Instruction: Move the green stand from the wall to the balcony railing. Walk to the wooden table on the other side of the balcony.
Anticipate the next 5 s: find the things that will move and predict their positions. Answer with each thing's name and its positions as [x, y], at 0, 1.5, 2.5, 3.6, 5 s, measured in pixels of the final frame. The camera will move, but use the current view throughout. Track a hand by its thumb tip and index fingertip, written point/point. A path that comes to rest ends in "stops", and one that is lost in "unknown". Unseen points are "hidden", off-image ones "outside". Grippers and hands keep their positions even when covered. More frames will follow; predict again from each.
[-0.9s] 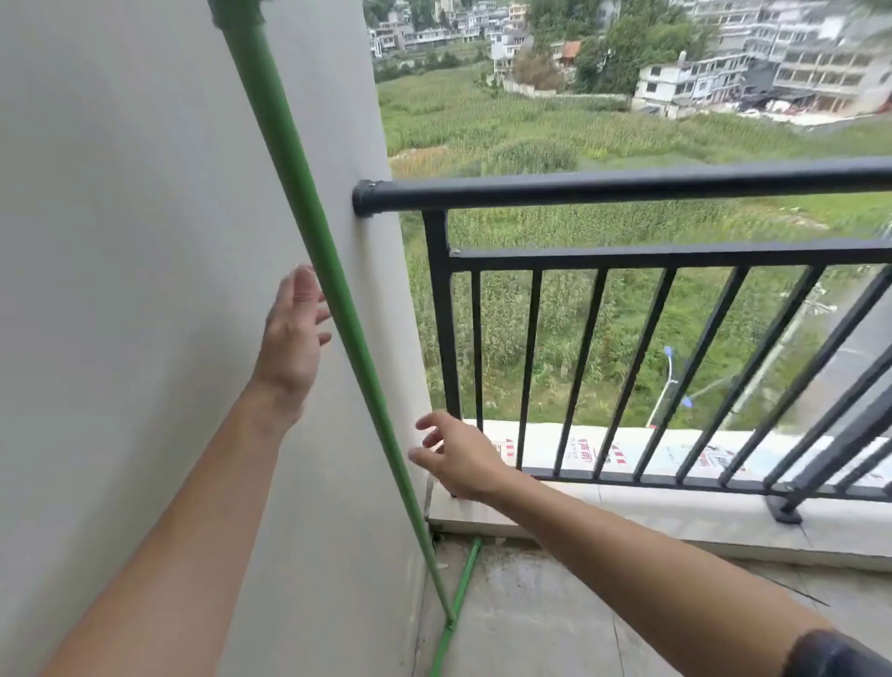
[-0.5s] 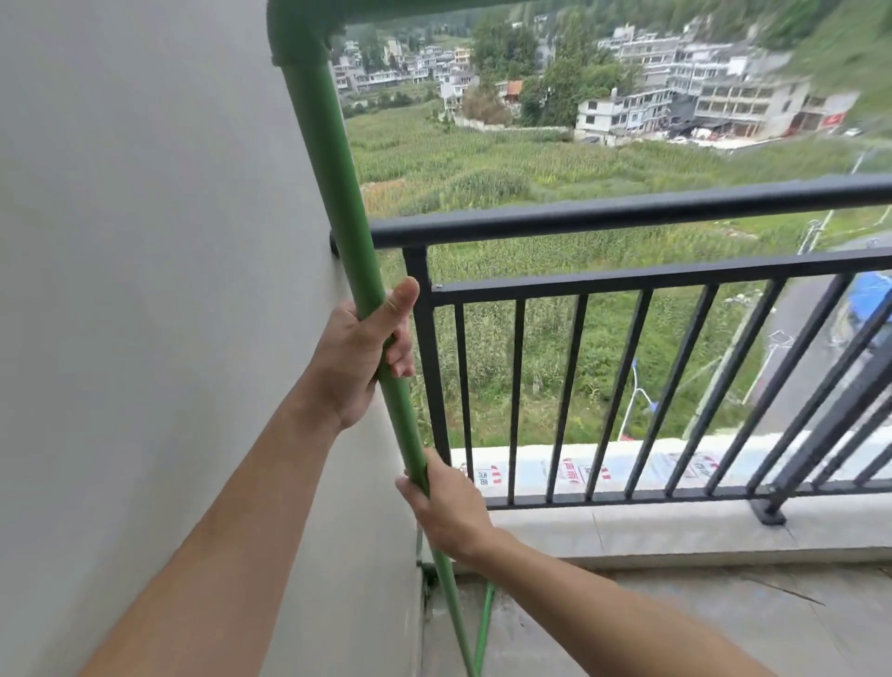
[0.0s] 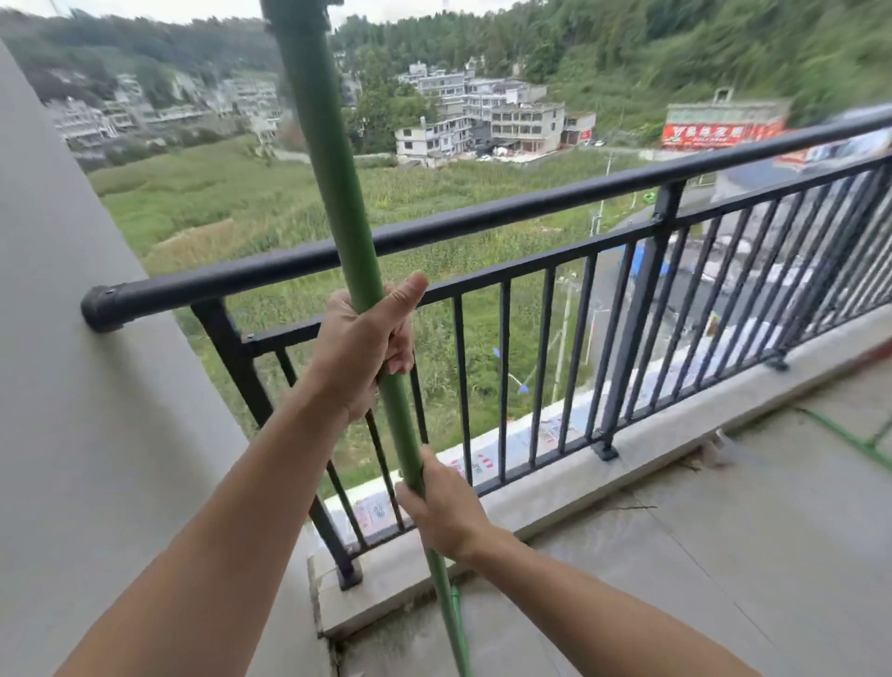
green pipe stand: [390, 370] [860, 248] outside outside outside
left hand: [427, 283]/[390, 330] outside outside outside outside
right hand: [398, 478]/[405, 476] [792, 333]/[799, 330] [844, 348]/[844, 353] outside outside

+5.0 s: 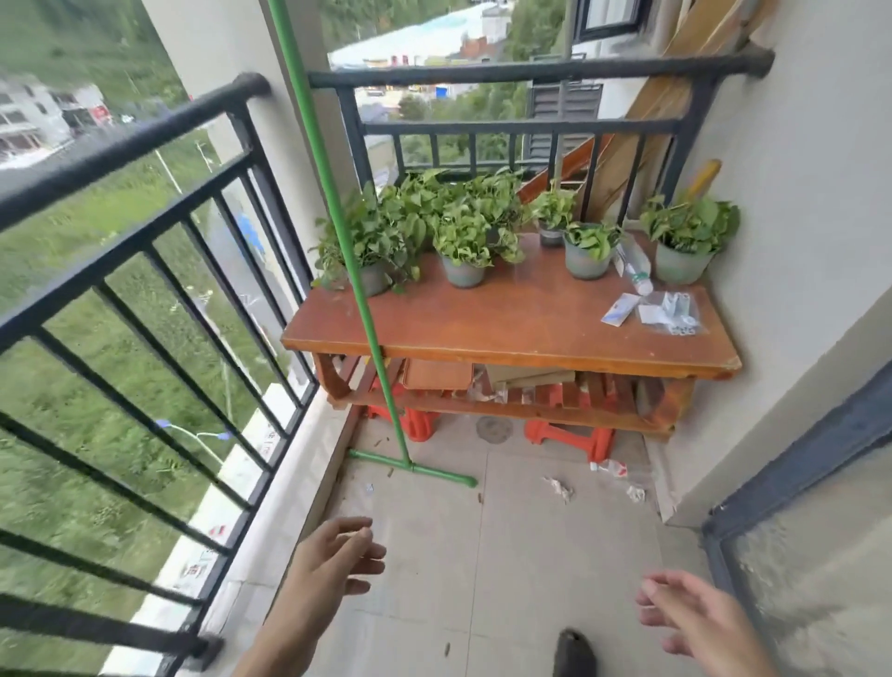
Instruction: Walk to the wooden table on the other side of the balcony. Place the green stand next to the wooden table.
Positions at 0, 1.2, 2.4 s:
green pipe stand: [353, 272] [327, 278] [323, 250]
left hand: [369, 536]/[376, 532] [327, 126]/[327, 134] [415, 160]/[406, 168]
right hand: [644, 596]/[640, 590] [338, 240]/[339, 241] [412, 239]/[415, 244]

